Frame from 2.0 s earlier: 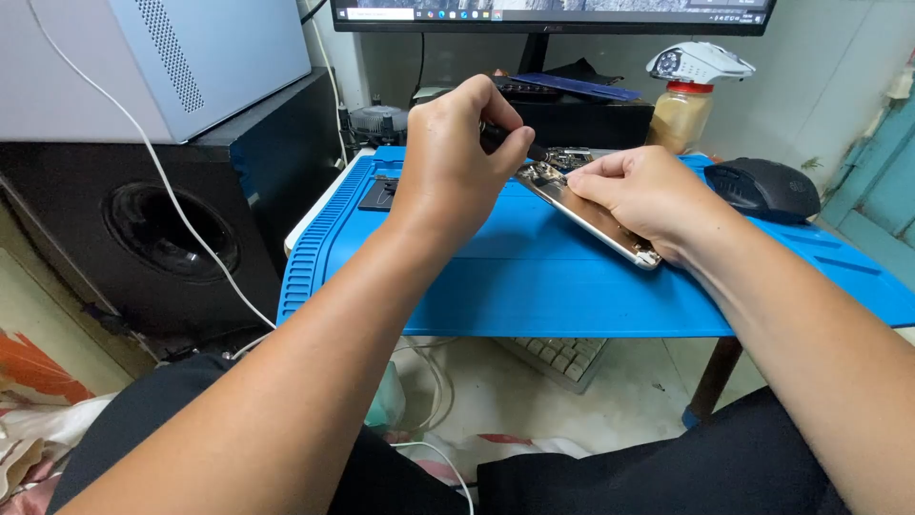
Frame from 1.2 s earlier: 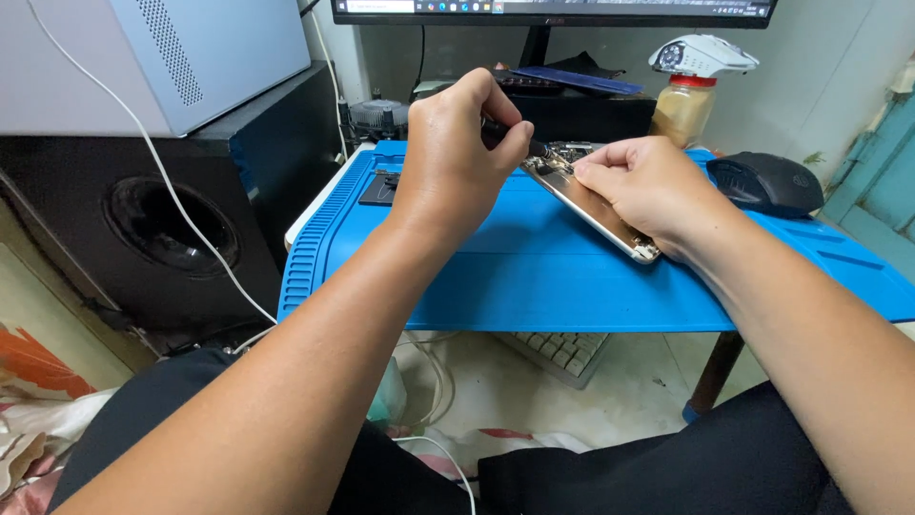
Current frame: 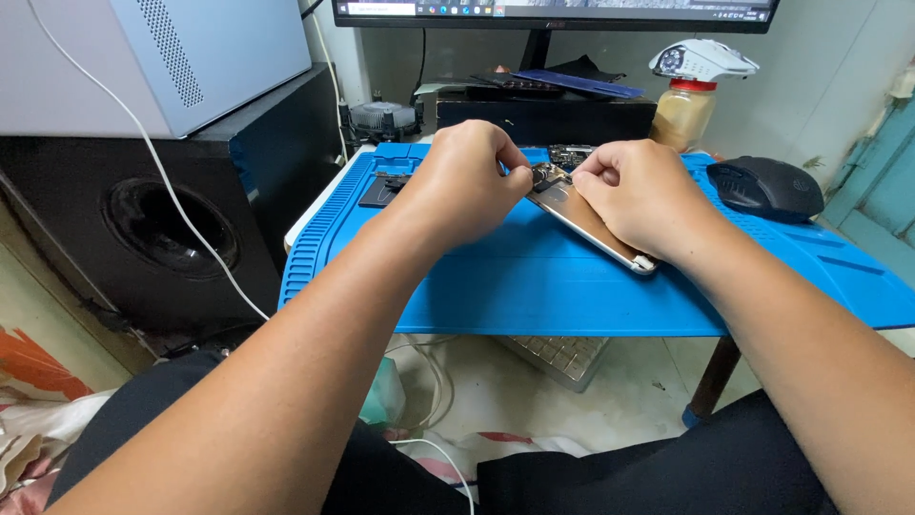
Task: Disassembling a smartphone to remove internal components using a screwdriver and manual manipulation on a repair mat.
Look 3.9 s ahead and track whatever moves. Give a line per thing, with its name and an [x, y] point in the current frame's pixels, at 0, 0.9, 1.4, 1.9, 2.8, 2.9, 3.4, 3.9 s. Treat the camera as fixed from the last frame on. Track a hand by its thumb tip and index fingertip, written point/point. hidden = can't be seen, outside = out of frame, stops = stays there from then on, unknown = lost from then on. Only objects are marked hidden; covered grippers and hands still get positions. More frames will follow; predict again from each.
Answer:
black precision screwdriver: [506, 170] [508, 175] [509, 176] [519, 176] [523, 181] hidden hidden hidden

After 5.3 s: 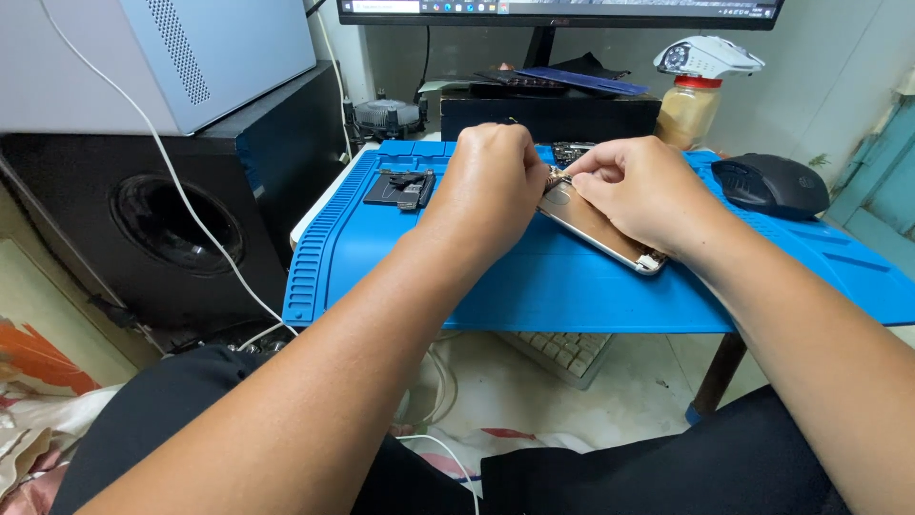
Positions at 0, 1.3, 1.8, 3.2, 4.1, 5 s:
black precision screwdriver: hidden [455, 108] [439, 133] [505, 148] [505, 157] [505, 160]
left hand: [525, 168]/[531, 173] [451, 116]/[462, 95] [441, 135]/[462, 108] [499, 136]/[503, 112] [491, 150]/[505, 122] [489, 150]/[503, 125]
right hand: [587, 175]/[571, 179] [569, 186]/[570, 202] [561, 188]/[557, 198] [564, 178]/[562, 176] [560, 183]/[565, 187] [556, 188]/[566, 194]

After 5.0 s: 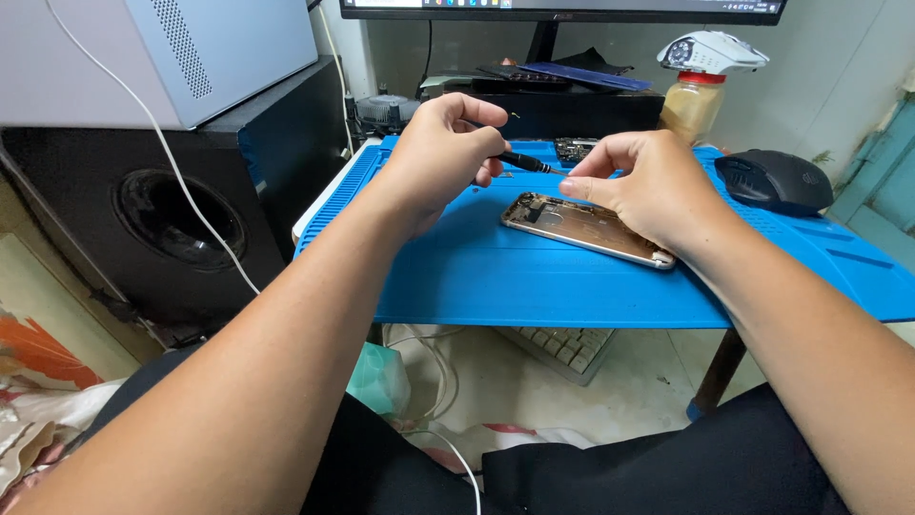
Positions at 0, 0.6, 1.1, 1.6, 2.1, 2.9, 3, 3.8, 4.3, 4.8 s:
gold smartphone back housing: [586, 229] [586, 229] [592, 230] [587, 218] [589, 196] stops
black precision screwdriver: [508, 156] [506, 158] [506, 130] [511, 112] [525, 136] [541, 160] stops
left hand: [492, 145]/[506, 120] [493, 151]/[502, 123] [499, 123]/[489, 97] [506, 118]/[497, 79] [520, 132]/[531, 115] [536, 158]/[548, 147] [536, 158]/[548, 149] [540, 158]/[549, 149] [540, 147]/[548, 135] [542, 155]/[550, 132]
right hand: [559, 184]/[568, 190] [566, 211]/[564, 174] [588, 205]/[589, 214] [590, 185]/[579, 198] [604, 168]/[592, 173] [605, 162]/[593, 169] stops

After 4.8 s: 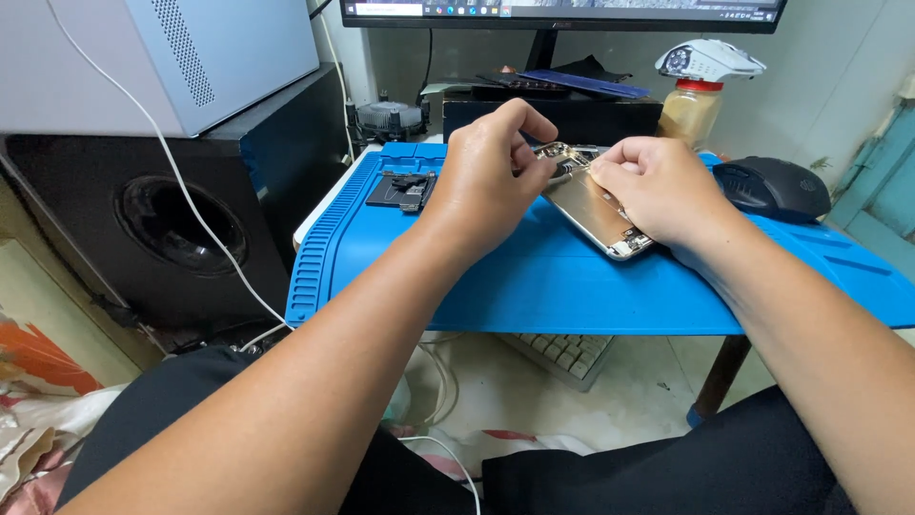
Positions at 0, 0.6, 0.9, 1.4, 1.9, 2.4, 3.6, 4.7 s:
gold smartphone back housing: [592, 203] [592, 205] [595, 204] [596, 206] [596, 211] [596, 213] [596, 213] [573, 180]
black precision screwdriver: [540, 170] [545, 171] [531, 173] [539, 171] hidden hidden [540, 181] [494, 119]
left hand: [541, 161]/[549, 139] [541, 144]/[547, 138] [553, 162]/[559, 143] [555, 170]/[561, 154] [554, 167]/[540, 178] [549, 169]/[545, 182] [548, 178]/[548, 180] [496, 144]/[515, 165]
right hand: [603, 166]/[588, 176] [600, 171]/[584, 179] [600, 174]/[586, 183] [601, 176]/[587, 183] [600, 177]/[588, 185] [599, 176]/[587, 184] [598, 172]/[584, 168] [535, 204]/[575, 158]

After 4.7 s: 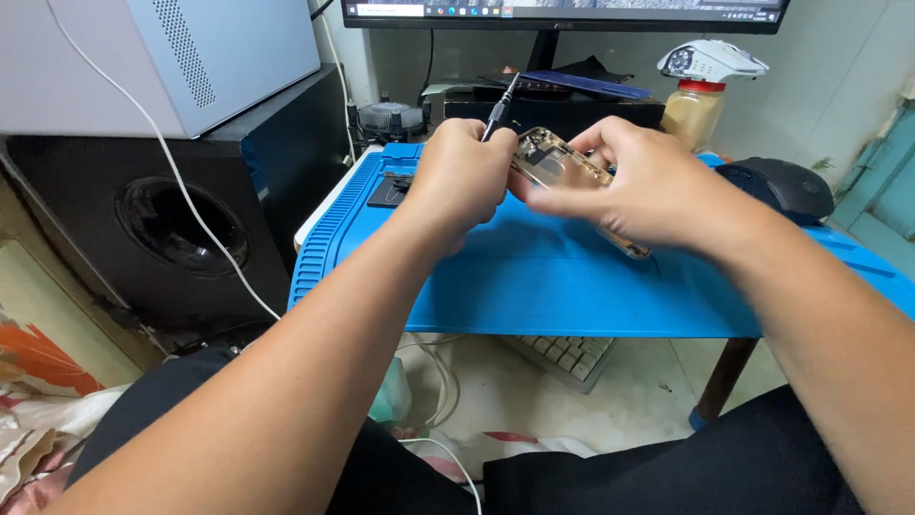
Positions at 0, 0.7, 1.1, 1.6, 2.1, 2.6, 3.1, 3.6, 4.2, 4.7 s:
gold smartphone back housing: [575, 182] [585, 199] [585, 199] [585, 221] [578, 223] [571, 220] [574, 219] [574, 221] [584, 220] [583, 220]
black precision screwdriver: [495, 120] [422, 83] [425, 85] [423, 85] [418, 86] [419, 83] [426, 88] [372, 43] [469, 164] [471, 162]
left hand: [497, 146]/[516, 166] [442, 89]/[450, 117] [445, 88]/[459, 112] [443, 86]/[457, 111] [436, 85]/[452, 107] [436, 82]/[453, 105] [405, 90]/[437, 53] [390, 31]/[406, 84] [477, 183]/[469, 178] [473, 180]/[462, 184]
right hand: [536, 206]/[576, 159] [561, 237]/[552, 168] [561, 244]/[553, 172] [565, 245]/[547, 204] [521, 243]/[508, 224] [513, 239]/[510, 233] [518, 239]/[511, 227] [519, 242]/[510, 224] [528, 245]/[526, 213] [524, 238]/[524, 219]

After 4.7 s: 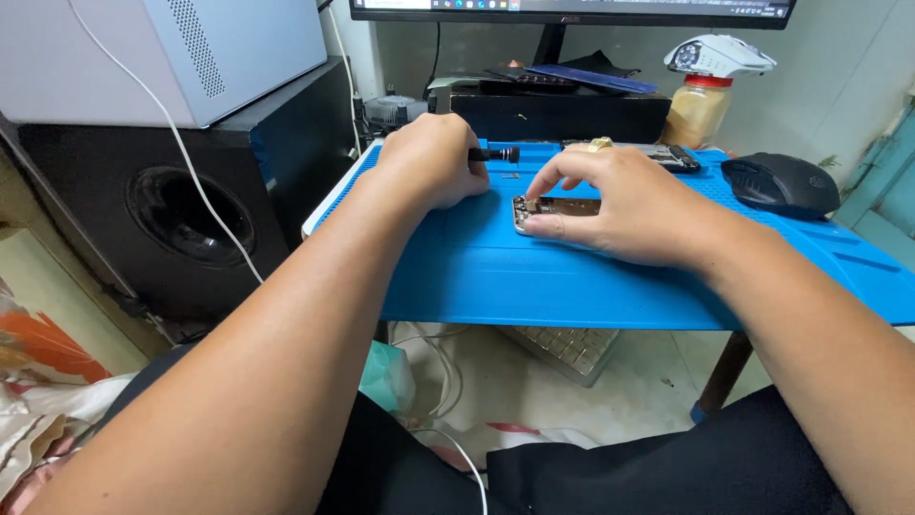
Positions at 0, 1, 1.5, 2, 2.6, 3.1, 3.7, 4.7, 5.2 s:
black precision screwdriver: [475, 154] [478, 155] [477, 157] [508, 119] [498, 106] [500, 112] [516, 126] [505, 113] [434, 94]
left hand: [477, 172]/[466, 177] [483, 179]/[469, 178] [484, 177]/[466, 177] [534, 148]/[522, 166] [545, 140]/[530, 135] [543, 146]/[531, 138] [560, 164]/[546, 155] [514, 135]/[522, 145] [446, 99]/[465, 107]
right hand: [528, 230]/[527, 211] [533, 209]/[534, 194] [534, 205]/[535, 192] [548, 161]/[543, 137] [546, 153]/[549, 150] [547, 147]/[551, 154] [553, 166]/[563, 173] [559, 178]/[572, 182] [569, 185]/[575, 189]

